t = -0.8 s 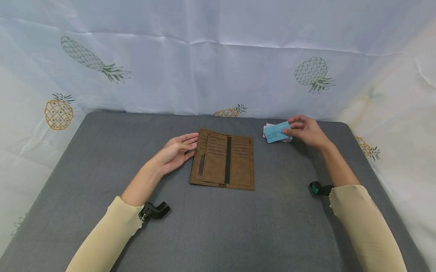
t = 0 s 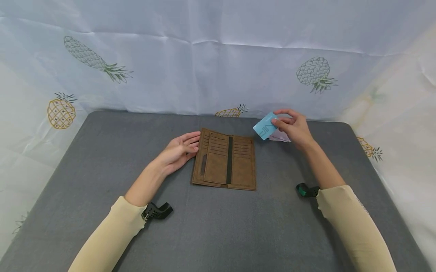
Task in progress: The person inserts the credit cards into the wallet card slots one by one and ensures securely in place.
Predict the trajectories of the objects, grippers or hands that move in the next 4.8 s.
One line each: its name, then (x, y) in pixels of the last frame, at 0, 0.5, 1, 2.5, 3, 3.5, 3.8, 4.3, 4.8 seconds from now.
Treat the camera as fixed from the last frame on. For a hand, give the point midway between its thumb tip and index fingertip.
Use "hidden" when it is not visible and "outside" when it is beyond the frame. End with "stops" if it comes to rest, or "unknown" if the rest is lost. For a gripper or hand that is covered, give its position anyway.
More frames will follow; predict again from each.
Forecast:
blue credit card: (266, 126) (260, 125) (252, 129) (247, 137) (245, 141) (246, 145) (245, 146) (244, 147) (244, 149)
right hand: (274, 116) (267, 115) (260, 121) (254, 128) (251, 131) (249, 135) (247, 137) (248, 140) (247, 142)

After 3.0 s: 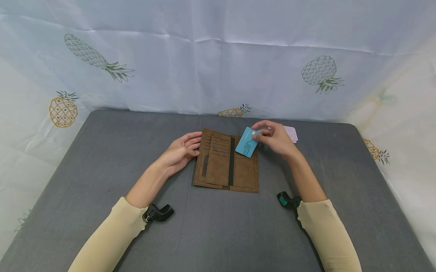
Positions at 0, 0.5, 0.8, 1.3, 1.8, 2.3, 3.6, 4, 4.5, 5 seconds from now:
blue credit card: (248, 142) (248, 146) (247, 147) (247, 148) (246, 150) (246, 153) (246, 158) stops
right hand: (253, 132) (251, 136) (250, 138) (250, 140) (249, 143) (249, 149) (248, 148) (266, 132) (285, 128) (289, 133)

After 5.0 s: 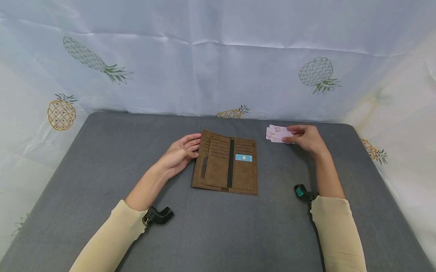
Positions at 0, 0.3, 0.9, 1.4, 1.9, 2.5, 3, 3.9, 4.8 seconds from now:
pink floral credit card: (281, 134) (281, 134) (283, 132) (278, 127) (259, 127) (244, 138) (237, 142) (230, 146) (228, 150)
right hand: (287, 134) (287, 136) (291, 134) (287, 125) (270, 121) (253, 129) (245, 132) (238, 139) (233, 143)

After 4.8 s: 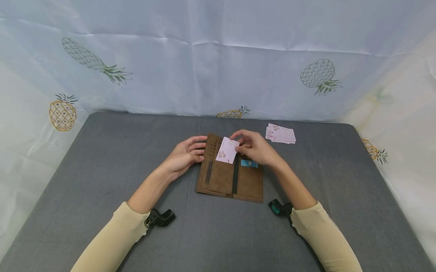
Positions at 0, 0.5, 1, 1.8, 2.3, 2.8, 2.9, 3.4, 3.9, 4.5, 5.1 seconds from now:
pink floral credit card: (228, 150) (227, 154) (225, 158) (223, 162) stops
right hand: (233, 144) (232, 150) (230, 156) (228, 161) (235, 151) (250, 141) (254, 138) (282, 128) (288, 135) stops

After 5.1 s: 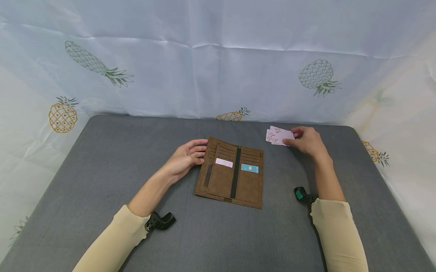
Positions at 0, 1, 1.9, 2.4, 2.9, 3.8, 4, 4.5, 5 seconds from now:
pink floral credit card: (282, 134) (285, 133) (279, 128) (270, 130) (261, 138) (254, 151) stops
right hand: (290, 137) (295, 137) (291, 126) (282, 125) (270, 128) (260, 141) (259, 141) (257, 144) (256, 146)

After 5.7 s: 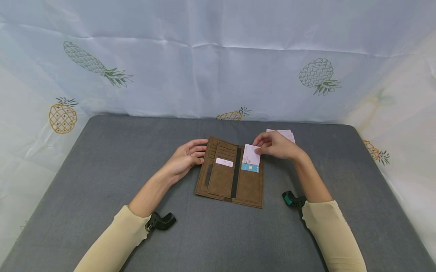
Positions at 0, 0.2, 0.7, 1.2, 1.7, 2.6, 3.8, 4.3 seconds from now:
right hand: (255, 150) (255, 153) (254, 159) (254, 161) (253, 159) (270, 136) (290, 135) (291, 135)

